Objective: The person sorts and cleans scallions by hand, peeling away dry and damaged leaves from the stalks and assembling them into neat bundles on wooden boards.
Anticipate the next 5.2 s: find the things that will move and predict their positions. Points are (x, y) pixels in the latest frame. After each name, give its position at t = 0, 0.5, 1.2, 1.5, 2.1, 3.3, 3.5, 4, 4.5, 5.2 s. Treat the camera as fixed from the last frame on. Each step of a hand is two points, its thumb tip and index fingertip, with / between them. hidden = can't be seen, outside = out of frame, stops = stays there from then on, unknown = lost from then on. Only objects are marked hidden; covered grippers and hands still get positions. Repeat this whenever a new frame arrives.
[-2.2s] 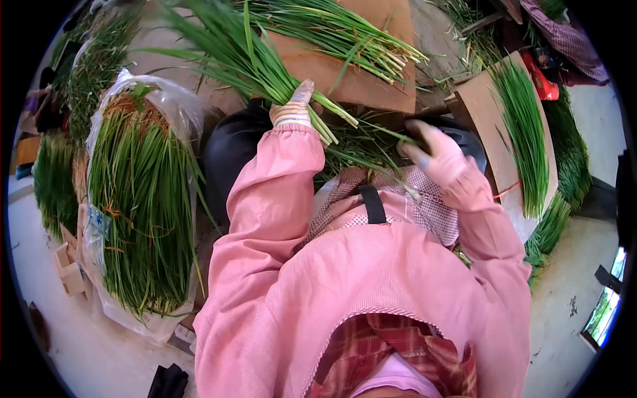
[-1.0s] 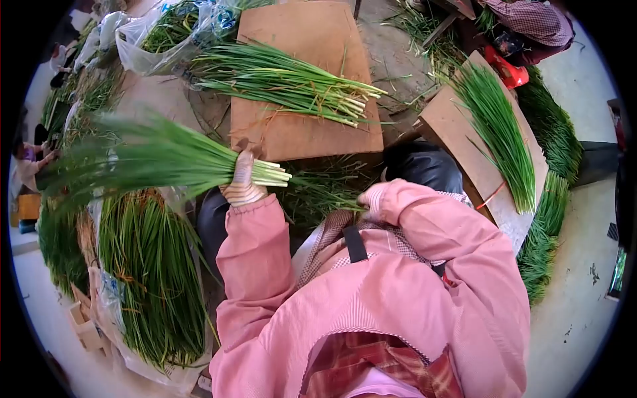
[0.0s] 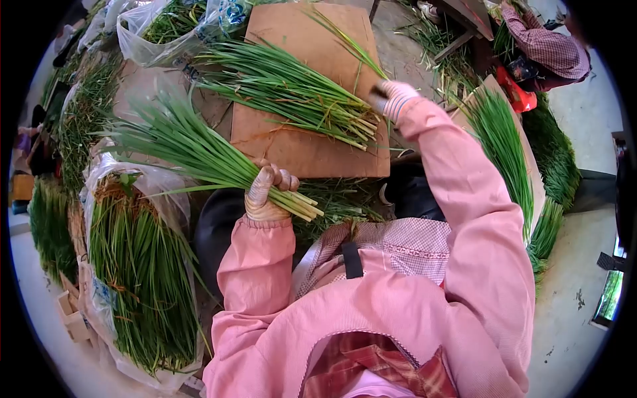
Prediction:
bundle of green scallions: (204, 154) (195, 157) (254, 155) (265, 146) (250, 147) (250, 159) (254, 154) (200, 160) (204, 179) (266, 159)
thin yellowish scallion stalk: (350, 44) (368, 88) stops
scallion stalks with yellowed leaves: hidden (318, 72) (294, 160) (307, 160) (299, 155) (307, 150) (307, 150) (300, 148) (331, 168) (319, 199)
left hand: (267, 171)/(264, 162) (267, 173)/(263, 161) (303, 175)/(303, 178) (312, 172)/(315, 170) (298, 172)/(294, 168) (286, 168)/(290, 166) (299, 173)/(295, 166) (264, 164)/(253, 158) (248, 184)/(248, 166) (307, 189)/(307, 185)
right hand: (375, 96)/(377, 88) (387, 84)/(388, 85) (357, 212)/(351, 196) (367, 205)/(356, 197) (316, 178)/(315, 172) (323, 200)/(323, 191) (313, 188)/(313, 181) (316, 191)/(325, 183) (384, 211)/(394, 197) (337, 229)/(332, 226)

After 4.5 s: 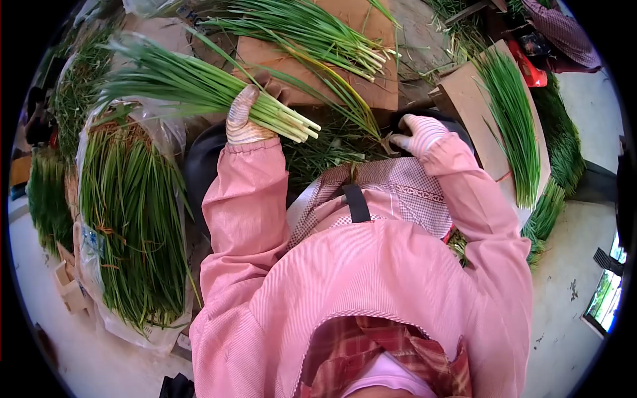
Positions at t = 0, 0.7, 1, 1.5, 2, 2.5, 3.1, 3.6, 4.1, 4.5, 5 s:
bundle of green scallions: (204, 88) (270, 81) (271, 75) (243, 88) (229, 76) (256, 81) (183, 95) (212, 77) (200, 87) (214, 87) (215, 72)
scallion stalks with yellowed leaves: (338, 92) (325, 115) (320, 101) (302, 110) (305, 100) hidden hidden hidden hidden hidden hidden
small handful of scallions: hidden hidden hidden hidden hidden hidden hidden (343, 25) (359, 32) outside outside
left hand: (250, 91)/(251, 77) (312, 111)/(312, 110) (325, 113)/(318, 106) (294, 98)/(295, 99) (279, 83)/(279, 78) (309, 106)/(302, 103) (270, 90)/(257, 79) (280, 87)/(270, 75) (277, 88)/(268, 79) (283, 87)/(273, 80) (291, 88)/(286, 78)
right hand: (392, 143)/(402, 132) (343, 153)/(337, 152) (334, 136)/(330, 124) (336, 106)/(333, 105) (379, 134)/(376, 120) (319, 124)/(316, 122) (377, 86)/(379, 79) (395, 32)/(395, 26) (421, 7)/(421, 4) unknown

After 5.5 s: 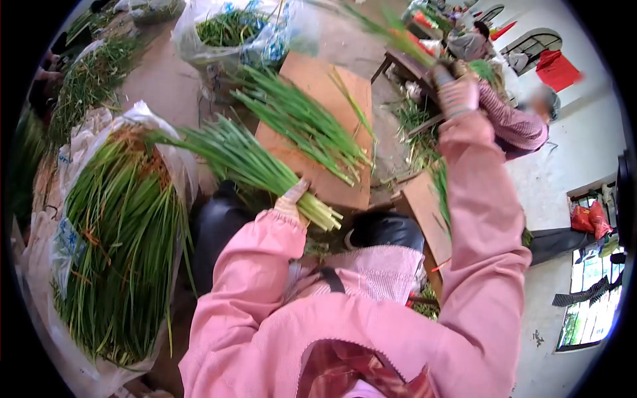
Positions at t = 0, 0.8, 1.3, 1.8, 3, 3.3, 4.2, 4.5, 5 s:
bundle of green scallions: (251, 164) (266, 179) (278, 181) (268, 169) (273, 180) (270, 178) (266, 165) (249, 156) (253, 173)
small handful of scallions: (398, 38) (306, 172) (303, 170) (311, 146) (294, 169) (302, 167) (311, 138) hidden hidden
few green scallion stalks: hidden hidden hidden hidden hidden hidden hidden (334, 159) (377, 134)
left hand: (305, 184)/(299, 177) (311, 206)/(316, 206) (320, 212)/(320, 207) (318, 214)/(309, 204) (307, 198)/(309, 198) (308, 198)/(311, 197) (296, 179)/(290, 172) (295, 181)/(287, 175) (289, 186)/(285, 187)
right hand: (436, 72)/(437, 62) (337, 216)/(332, 215) (320, 223)/(320, 223) (314, 173)/(311, 164) (313, 207)/(308, 205) (322, 206)/(317, 203) (355, 170)/(355, 168) (371, 182)/(373, 179) (430, 144)/(429, 146)

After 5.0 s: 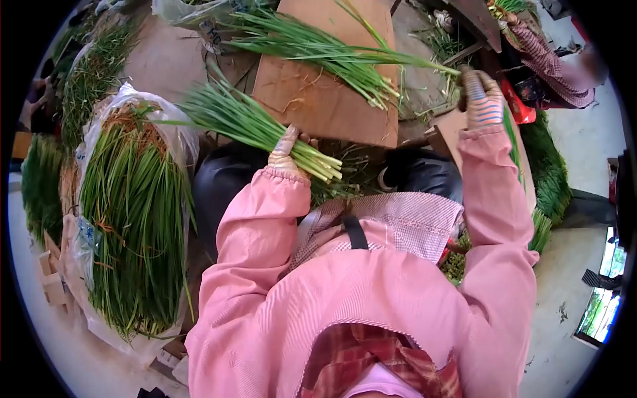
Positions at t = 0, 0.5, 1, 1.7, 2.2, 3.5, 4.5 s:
bundle of green scallions: (249, 121) (250, 112) (257, 99) (246, 107) (284, 107) (256, 91) (240, 105)
few green scallion stalks: (393, 58) (364, 35) hidden hidden hidden hidden hidden
small handful of scallions: hidden hidden hidden hidden hidden (337, 66) (349, 37)
left hand: (293, 130)/(290, 131) (311, 133)/(307, 129) (311, 127)/(306, 121) (302, 125)/(296, 119) (324, 137)/(324, 135) (309, 121)/(292, 101) (298, 123)/(288, 105)
right hand: (464, 71)/(463, 73) (414, 90)/(411, 95) (373, 130)/(371, 124) (380, 101)/(376, 99) (334, 161)/(328, 161) (387, 85)/(388, 79) (403, 41)/(406, 37)

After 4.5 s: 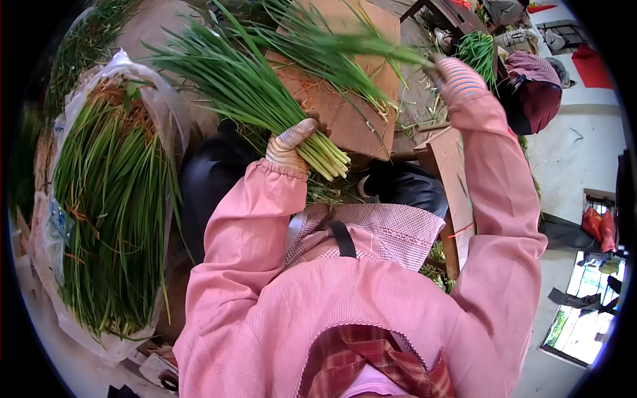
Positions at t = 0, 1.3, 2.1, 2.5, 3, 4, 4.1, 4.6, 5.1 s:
bundle of green scallions: (249, 95) (317, 112) (263, 94) (294, 92) (271, 115) (279, 106) (274, 113) (232, 89) (277, 101)
small handful of scallions: (368, 46) (349, 147) (318, 139) (340, 142) (305, 124) (318, 124) (315, 118) hidden hidden
single green scallion stalk: hidden hidden hidden hidden (347, 116) (347, 116) (347, 116) (342, 112) (332, 122)
left hand: (309, 125)/(298, 103) (341, 165)/(340, 141) (308, 129)/(304, 129) (328, 142)/(324, 126) (310, 144)/(304, 138) (311, 125)/(303, 118) (313, 136)/(306, 131) (294, 128)/(283, 115) (320, 150)/(312, 131)
right hand: (421, 62)/(423, 57) (357, 193)/(354, 179) (355, 188)/(355, 177) (375, 160)/(362, 166) (335, 173)/(333, 163) (338, 179)/(339, 166) (335, 178)/(335, 165) (364, 148)/(371, 136) (354, 168)/(350, 147)

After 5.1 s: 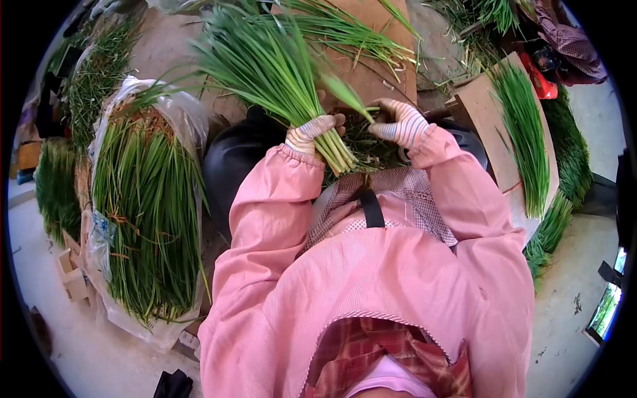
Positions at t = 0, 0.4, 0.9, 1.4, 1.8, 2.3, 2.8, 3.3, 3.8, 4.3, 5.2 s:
bundle of green scallions: (274, 80) (301, 70) (263, 73) (294, 61) (287, 94) (272, 85) (260, 52) (374, 13) (307, 20) (390, 49) (434, 186)
single green scallion stalk: (336, 88) (335, 96) (332, 114) (342, 104) hidden hidden hidden hidden hidden hidden hidden
left hand: (327, 118)/(319, 101) (343, 125)/(336, 103) (317, 107)/(305, 93) (339, 112)/(333, 92) (334, 119)/(326, 111) (326, 114)/(315, 102) (336, 117)/(320, 92) (366, 25)/(383, 29) (373, 50)/(372, 41) (448, 125)/(447, 103) (333, 76)/(332, 66)
right hand: (371, 130)/(364, 110) (362, 139)/(356, 126) (367, 141)/(368, 138) (365, 129)/(358, 132) (349, 151)/(348, 140) (339, 131)/(342, 132) (372, 150)/(363, 117) (379, 14)/outside (406, 45)/(398, 30) (430, 150)/(444, 108) (486, 264)/(493, 240)

